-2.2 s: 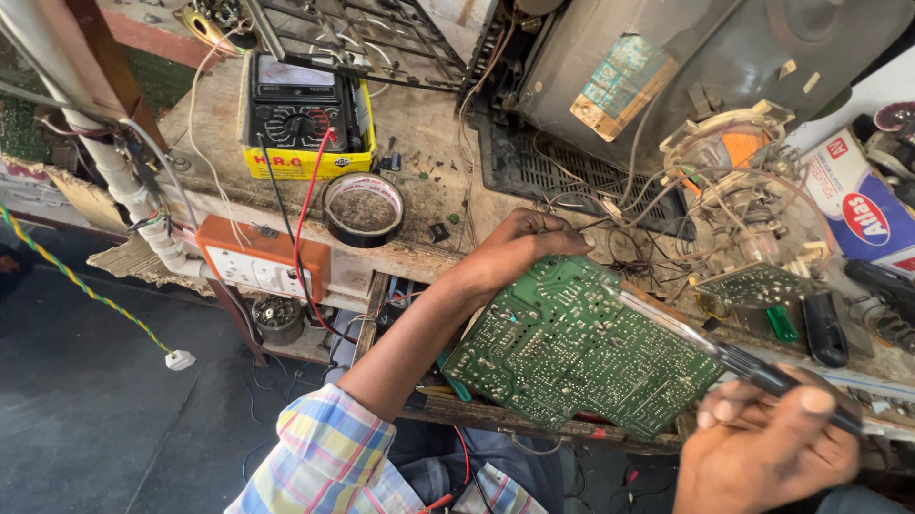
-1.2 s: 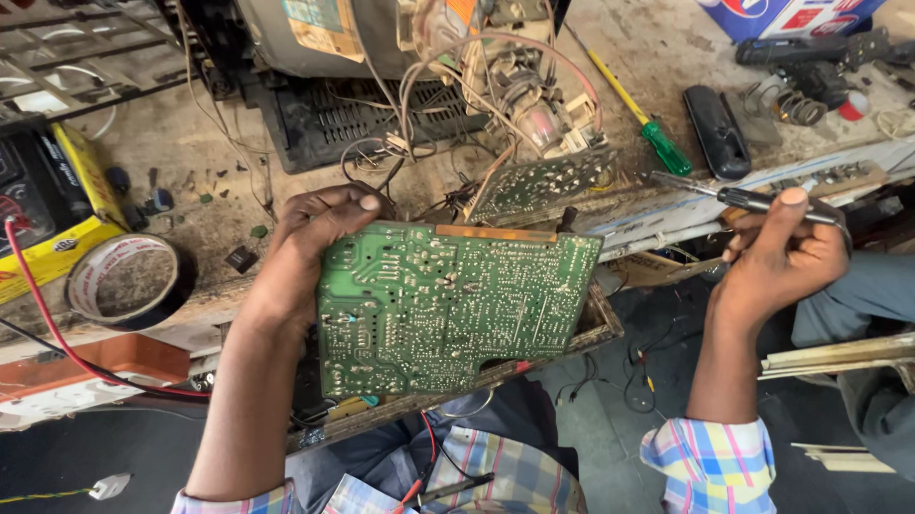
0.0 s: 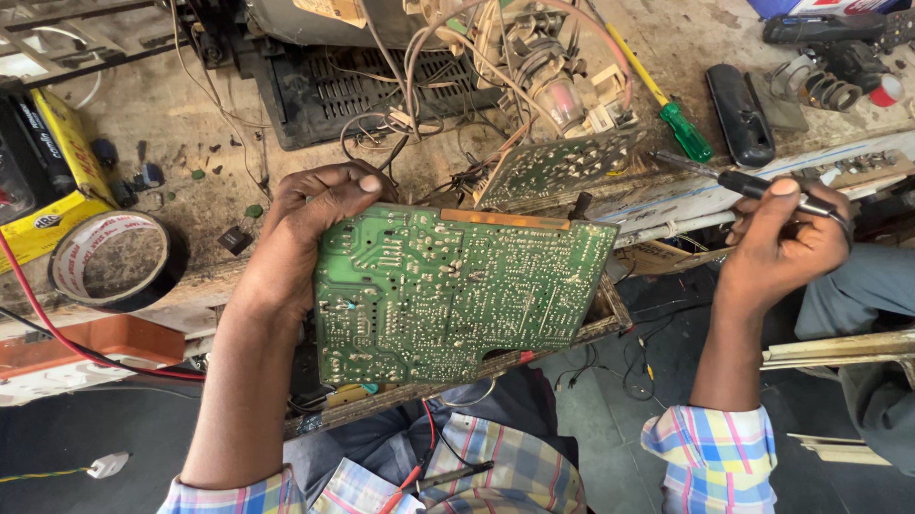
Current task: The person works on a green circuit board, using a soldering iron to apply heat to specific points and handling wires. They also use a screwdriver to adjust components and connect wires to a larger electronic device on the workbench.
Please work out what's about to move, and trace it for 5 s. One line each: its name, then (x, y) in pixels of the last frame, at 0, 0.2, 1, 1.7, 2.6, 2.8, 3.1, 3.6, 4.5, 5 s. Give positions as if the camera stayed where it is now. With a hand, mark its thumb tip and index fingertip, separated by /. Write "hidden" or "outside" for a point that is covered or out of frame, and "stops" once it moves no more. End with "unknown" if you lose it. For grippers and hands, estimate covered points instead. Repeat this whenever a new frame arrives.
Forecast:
large green circuit board: (462, 294) (462, 293) (447, 295) (433, 303) (423, 312) (426, 312) (427, 310) (421, 313) stops
black-handled soldering iron: (741, 181) (738, 180) (782, 208) (642, 273) (528, 266) (523, 266) (524, 265) (519, 271) (522, 261) (524, 260)
right hand: (788, 186)/(777, 195) (779, 187)/(776, 190) (841, 211)/(808, 222) (718, 289)/(681, 295) (587, 277)/(580, 273) (586, 277)/(573, 275) (585, 278)/(577, 274) (576, 285)/(574, 277) (582, 270)/(562, 278) (583, 270)/(566, 281)

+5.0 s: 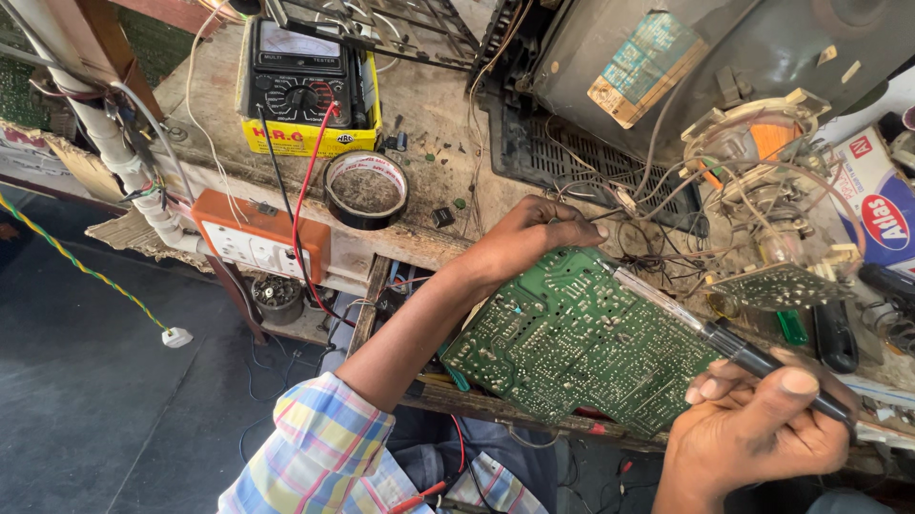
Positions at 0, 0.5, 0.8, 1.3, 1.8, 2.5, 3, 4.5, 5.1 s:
black-handled soldering iron: (726, 340) (725, 341) (719, 339) (726, 339) (726, 339) (723, 340) (743, 362) (793, 409) (808, 419)
right hand: (804, 363)/(741, 372) (801, 364)/(740, 371) (798, 365)/(737, 371) (808, 365)/(739, 371) (798, 364)/(734, 368) (797, 368)/(741, 370) (827, 391)/(764, 392) (878, 458)/(794, 455) (891, 472)/(829, 466)

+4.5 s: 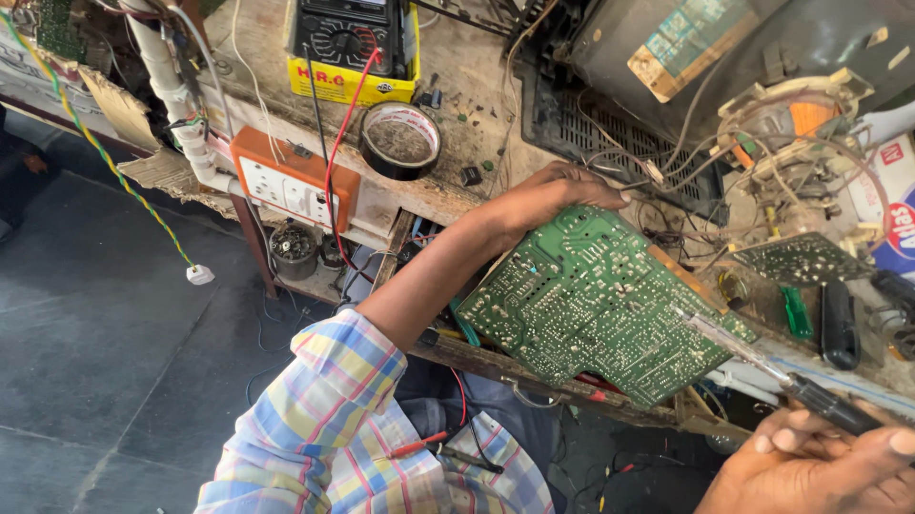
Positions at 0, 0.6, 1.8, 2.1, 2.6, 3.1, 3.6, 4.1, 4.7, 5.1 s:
large green circuit board: (600, 304) (604, 303) (609, 303) (614, 304) (624, 307) (627, 311) stops
black-handled soldering iron: (808, 393) (823, 401) (801, 397) (793, 396) (777, 394) (762, 400) (740, 380) stops
right hand: (891, 444)/(802, 439) (904, 456)/(838, 449) (823, 440)/(792, 443) (830, 464)/(786, 451) (809, 460)/(771, 454) (796, 464)/(760, 465) (767, 439)/(753, 463) (740, 470)/(728, 467) (734, 463)/(721, 465) (740, 479)/(732, 478)

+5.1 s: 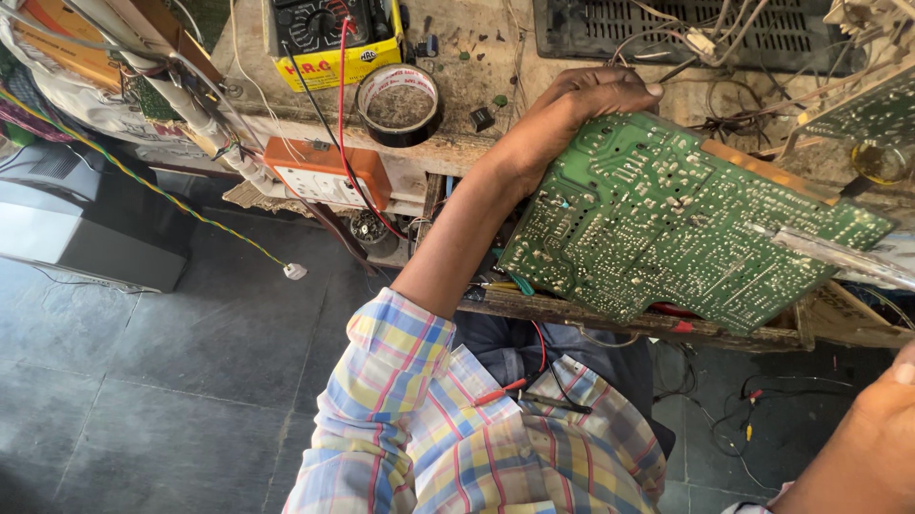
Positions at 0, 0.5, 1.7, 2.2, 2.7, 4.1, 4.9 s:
black-handled soldering iron: (891, 273) (912, 282) outside hidden hidden hidden hidden
right hand: (909, 397)/(898, 397) outside outside unknown

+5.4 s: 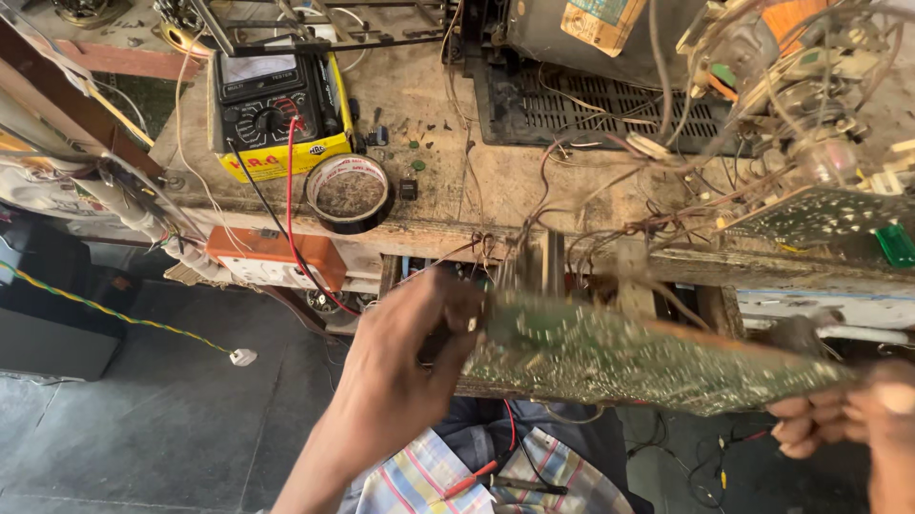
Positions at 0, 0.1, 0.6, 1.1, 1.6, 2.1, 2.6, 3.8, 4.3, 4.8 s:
large green circuit board: (650, 357) (658, 374) (638, 327) (668, 310) (650, 302) (646, 305) (663, 298) (592, 308) stops
small black switch with wires: hidden hidden hidden (405, 302) (405, 302) (405, 325) (369, 199) (546, 73) (568, 89) (572, 90)
left hand: (475, 337)/(470, 305) (473, 368)/(470, 349) (493, 409)/(492, 389) (470, 353)/(464, 341) (390, 337)/(361, 299) (397, 352)/(375, 318) (355, 256)/(349, 241) (526, 110)/(516, 105) (533, 131)/(513, 94) (539, 130)/(511, 88)
right hand: (850, 383)/(821, 388) (856, 401)/(830, 401) (845, 417)/(840, 395) (792, 384)/(798, 371) (778, 362)/(780, 349) (805, 363)/(802, 345) (861, 293)/(848, 281) (594, 117)/(581, 95) (594, 112)/(588, 89) (598, 108)/(593, 92)

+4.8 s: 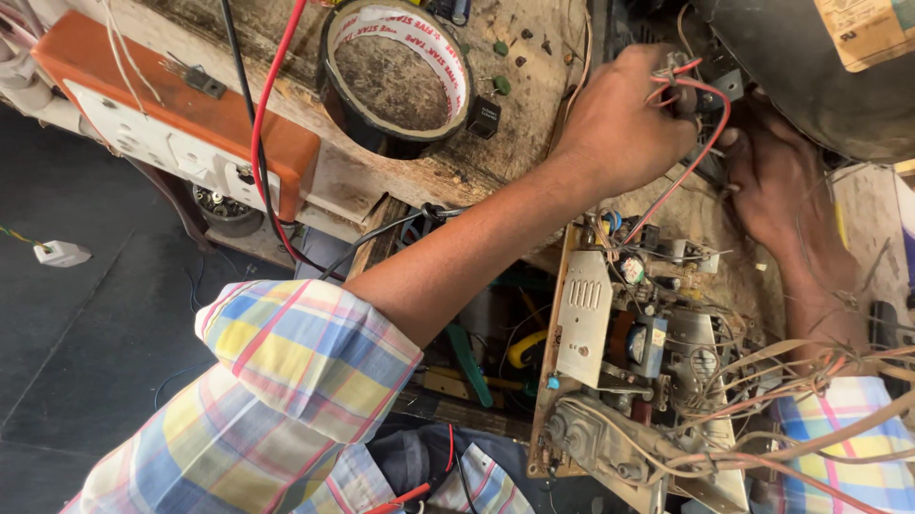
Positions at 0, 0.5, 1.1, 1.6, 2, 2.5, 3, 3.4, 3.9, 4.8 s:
small black switch with wires: (713, 94) (715, 91) (713, 84) (713, 162) (704, 168) (709, 153) (729, 135) (743, 120) (748, 122) (738, 114)
left hand: (681, 126)/(670, 53) (678, 127)/(670, 102) (692, 108)/(685, 109) (693, 129)/(721, 139) (709, 133)/(731, 139) (698, 135)/(699, 139) (652, 188)/(689, 103) (700, 125)/(732, 106) (680, 145)/(709, 136) (671, 170)/(722, 145)
right hand: (738, 133)/(738, 111) (731, 164)/(727, 103) (741, 145)/(741, 120) (747, 212)/(766, 153) (726, 225)/(763, 160) (729, 189)/(761, 137) (762, 145)/(751, 132) (766, 147)/(762, 123) (758, 138)/(775, 108) (748, 146)/(752, 111)

